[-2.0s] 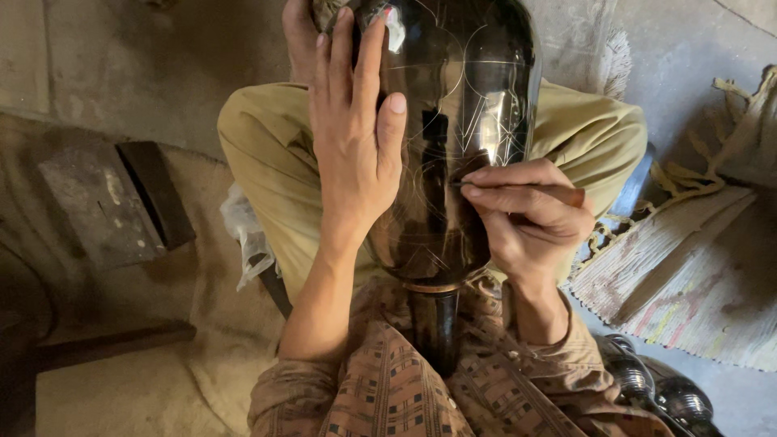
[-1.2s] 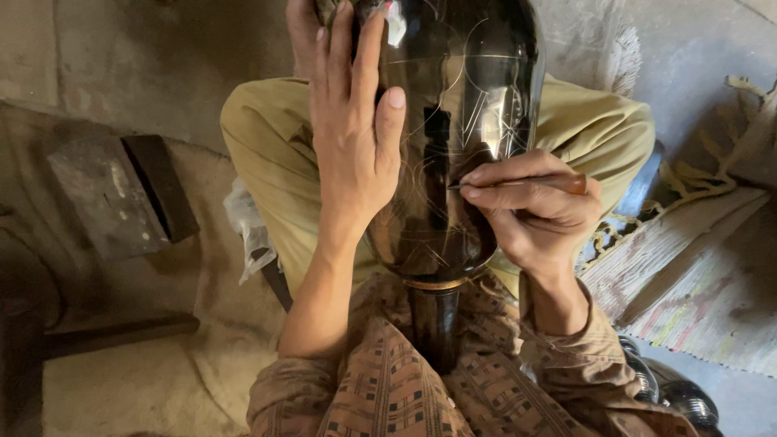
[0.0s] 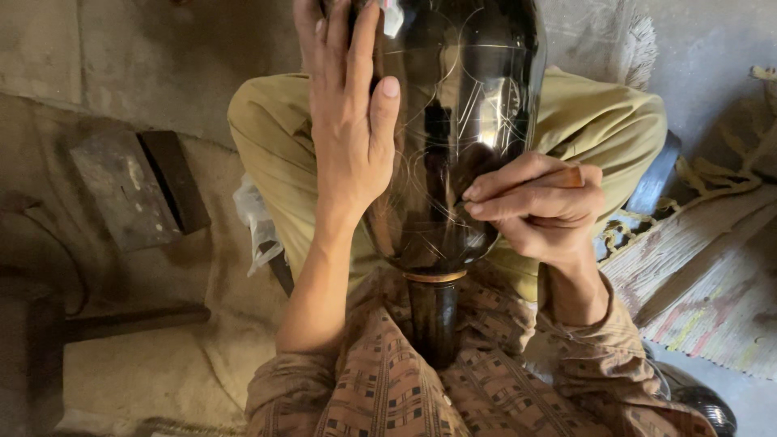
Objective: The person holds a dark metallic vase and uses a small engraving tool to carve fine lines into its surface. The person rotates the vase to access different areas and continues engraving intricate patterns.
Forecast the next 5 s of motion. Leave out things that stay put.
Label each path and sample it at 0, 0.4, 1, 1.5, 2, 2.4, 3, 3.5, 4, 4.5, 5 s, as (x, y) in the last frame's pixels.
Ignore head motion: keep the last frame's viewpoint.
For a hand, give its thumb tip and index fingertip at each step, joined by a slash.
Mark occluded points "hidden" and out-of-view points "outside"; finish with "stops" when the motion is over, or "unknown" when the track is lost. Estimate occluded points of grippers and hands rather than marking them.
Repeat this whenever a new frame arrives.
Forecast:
dark glossy engraved vase: (442, 134) (441, 135) (442, 135) (443, 135) (447, 136) (452, 133) (453, 131) stops
wooden-handled engraving tool: (524, 188) (527, 195) (535, 127) (533, 121) (537, 125) (544, 129) (545, 138) (549, 144) (549, 149) (549, 158) (552, 166)
right hand: (489, 203)/(482, 209) (497, 212)/(487, 216) (485, 145)/(491, 138) (496, 141)/(487, 146) (490, 145)/(487, 147) (496, 149)/(495, 152) (494, 150)/(497, 156) (498, 152)/(503, 155) (497, 155)/(503, 159) (496, 157)/(505, 164) (499, 164)/(508, 170)

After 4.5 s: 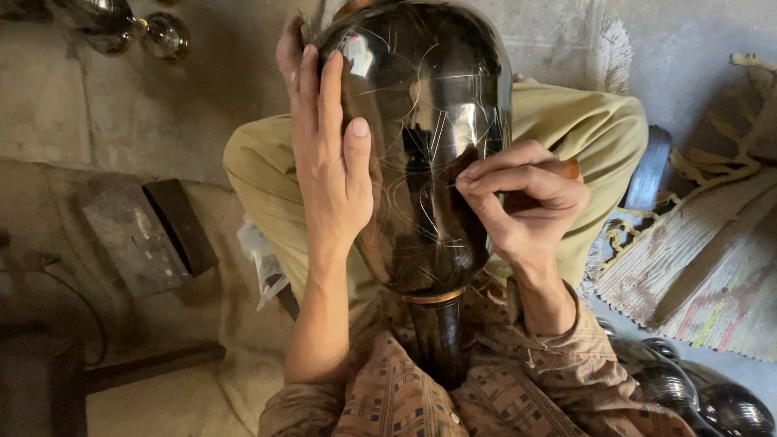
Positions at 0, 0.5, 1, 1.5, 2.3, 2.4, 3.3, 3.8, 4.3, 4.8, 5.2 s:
wooden-handled engraving tool: (517, 176) (521, 184) (524, 191) (523, 201) (520, 216) (521, 214) (512, 224) (507, 233) (505, 227) (503, 193) (503, 194)
right hand: (468, 181)/(476, 186) (472, 186)/(480, 192) (475, 194)/(483, 197) (476, 200)/(483, 205) (469, 214)/(479, 223) (473, 208)/(483, 219) (463, 218)/(474, 228) (457, 232)/(469, 242) (458, 226)/(468, 235) (451, 186)/(462, 185) (454, 185)/(463, 187)

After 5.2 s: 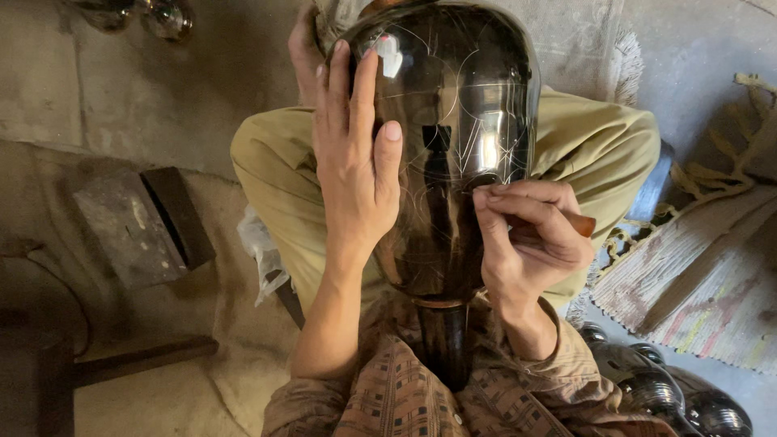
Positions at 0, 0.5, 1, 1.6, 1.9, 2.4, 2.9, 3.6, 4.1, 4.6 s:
wooden-handled engraving tool: (534, 208) (530, 209) (527, 209) (523, 207) (520, 209) (519, 208) (521, 207) (524, 215) (528, 214) (527, 169)
right hand: (482, 196)/(493, 199) (473, 191)/(485, 199) (473, 194)/(483, 202) (470, 198)/(478, 204) (469, 205)/(474, 213) (469, 208)/(474, 216) (471, 211)/(476, 216) (480, 223)/(483, 229) (489, 225)/(492, 230) (481, 184)/(484, 194)

